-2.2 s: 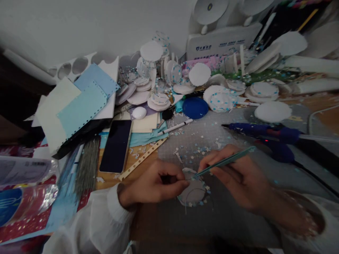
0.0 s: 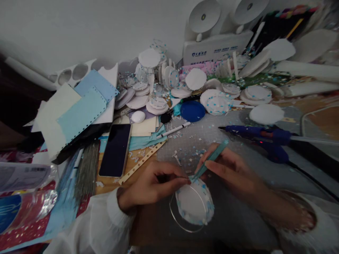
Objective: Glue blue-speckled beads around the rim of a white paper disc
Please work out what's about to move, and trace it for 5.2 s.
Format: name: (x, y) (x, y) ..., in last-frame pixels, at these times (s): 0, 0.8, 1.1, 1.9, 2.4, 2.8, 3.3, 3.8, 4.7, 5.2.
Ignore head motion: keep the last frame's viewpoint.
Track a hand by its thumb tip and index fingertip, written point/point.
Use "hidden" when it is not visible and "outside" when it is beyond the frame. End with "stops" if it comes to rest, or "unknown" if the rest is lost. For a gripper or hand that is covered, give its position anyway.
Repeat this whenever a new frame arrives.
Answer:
white paper disc with beaded wire rim: (194, 201) (189, 176) (187, 167) (188, 171) (189, 175) (190, 178) (192, 182) (192, 187) stops
teal tweezers: (210, 160) (217, 163) (219, 173) (220, 184) (223, 170) (219, 165) (213, 160) (215, 161) (266, 151) (259, 157)
left hand: (188, 183)/(189, 186) (184, 174)/(185, 178) (185, 179)/(185, 173) (188, 181)/(191, 174) (187, 179)/(189, 172) (186, 174)/(187, 177) (185, 169)/(184, 176) (185, 170)/(185, 170) (185, 144)/(184, 147) (174, 137)/(182, 135)
right hand: (206, 161)/(205, 164) (201, 171)/(199, 171) (198, 173)/(200, 181) (195, 183)/(198, 191) (198, 175)/(207, 187) (195, 173)/(204, 182) (194, 166)/(200, 174) (207, 156)/(210, 164) (236, 141)/(252, 165) (250, 132)/(246, 157)

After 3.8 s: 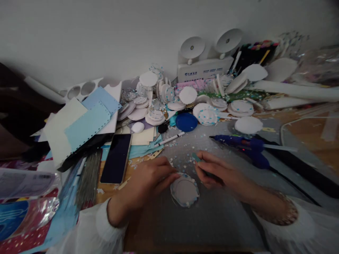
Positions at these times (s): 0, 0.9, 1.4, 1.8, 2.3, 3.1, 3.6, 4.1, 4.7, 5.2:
white paper disc with beaded wire rim: (185, 190) (187, 192) (187, 192) (187, 192) (188, 188) (181, 180) (181, 183) (177, 182) (180, 189) (183, 195)
teal tweezers: (204, 167) (241, 157) (236, 162) (228, 161) (228, 166) (224, 174) (223, 176) (229, 162) (232, 168) (223, 175)
left hand: (179, 175)/(180, 175) (178, 152)/(177, 154) (169, 146)/(176, 144) (192, 214)/(179, 171) (185, 211)/(183, 179) (193, 185)/(173, 162) (192, 191)/(176, 169) (189, 190)/(169, 168) (193, 202)/(176, 172) (187, 200)/(176, 165)
right hand: (197, 162)/(200, 169) (218, 149)/(232, 169) (228, 141)/(227, 162) (221, 142)/(216, 164) (204, 164)/(204, 178) (193, 176)/(195, 188) (192, 181)/(196, 192) (208, 156)/(201, 174) (212, 165)/(213, 165) (207, 172)/(206, 168)

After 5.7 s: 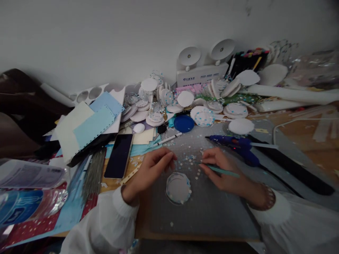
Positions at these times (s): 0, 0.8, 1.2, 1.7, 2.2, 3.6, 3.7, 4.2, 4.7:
teal tweezers: (218, 170) (219, 170) (212, 172) (215, 170) (209, 165) (184, 167) (182, 167) (173, 168) (178, 167)
tiny pale bead: hidden hidden (179, 161) (178, 162) (180, 163) hidden hidden (167, 159) (171, 159)
left hand: (174, 154)/(177, 163) (168, 151)/(170, 157) (179, 164)/(180, 163) (178, 162)/(179, 165) (180, 163)/(180, 166) (184, 172)/(187, 172) (181, 171)/(184, 175) (178, 166)/(174, 179) (177, 168)/(177, 181)
right hand: (201, 166)/(201, 159) (202, 165)/(203, 157) (192, 167)/(196, 157) (197, 165)/(201, 159) (194, 163)/(196, 158) (198, 184)/(188, 192) (190, 187)/(182, 191) (181, 182)/(175, 182) (189, 183)/(179, 179)

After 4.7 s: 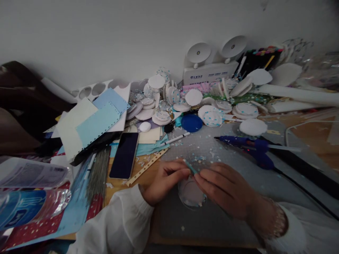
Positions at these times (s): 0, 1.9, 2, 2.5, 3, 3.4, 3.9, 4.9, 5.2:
teal tweezers: (192, 169) (174, 178) (174, 178) (176, 178) (178, 179) (177, 179) (177, 179) (176, 190) (175, 188)
blue hot glue gun: (249, 145) (249, 145) (250, 144) (245, 135) (236, 149) (235, 150) (234, 151) (243, 142) (242, 143)
tiny pale bead: (184, 160) (189, 155) (189, 155) (190, 156) (193, 160) (193, 160) (193, 159) hidden hidden
left hand: (192, 171)/(190, 183) (187, 160)/(181, 173) (188, 161)/(181, 173) (189, 161)/(183, 173) (191, 164)/(185, 178) (191, 165)/(185, 179) (191, 164)/(186, 178) (186, 165)/(184, 179) (185, 163)/(184, 178)
right hand: (206, 187)/(194, 182) (254, 156)/(264, 150) (247, 156)/(254, 150) (231, 147)/(243, 147) (228, 158)/(235, 157) (228, 159)/(234, 157) (227, 159)/(235, 159) (236, 149)/(243, 144) unknown

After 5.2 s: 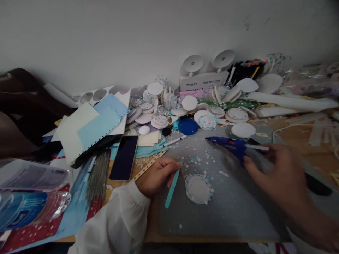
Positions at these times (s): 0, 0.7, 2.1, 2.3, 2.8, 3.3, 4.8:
teal tweezers: (173, 186) (179, 179) (214, 158) (214, 158) (215, 156) (210, 158) (217, 166)
left hand: (181, 163)/(181, 177) (176, 156)/(169, 175) (191, 178)/(187, 183) stops

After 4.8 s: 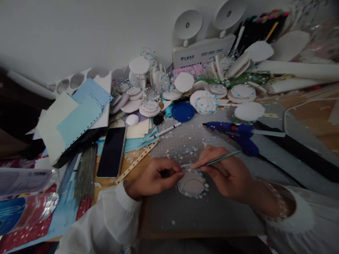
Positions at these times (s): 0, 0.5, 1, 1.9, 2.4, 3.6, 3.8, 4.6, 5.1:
white paper disc with beaded wire rim: (192, 182) (192, 182) (192, 183) (191, 181) (189, 181) (186, 185) stops
teal tweezers: (215, 161) (214, 165) (218, 163) (235, 148) (245, 148) (218, 147) (216, 147) (213, 158) (214, 156)
left hand: (183, 174)/(179, 180) (184, 174)/(179, 180) (183, 174)/(179, 180) (184, 174)/(177, 180) (183, 173)/(175, 181) (172, 156)/(160, 175) unknown
right hand: (203, 167)/(199, 166) (203, 170)/(200, 169) (204, 169)/(201, 167) (217, 154)/(218, 150) (218, 151)/(221, 148) (207, 148)/(210, 150) (205, 149)/(208, 151) (202, 161)/(206, 161) (203, 158)/(208, 158)

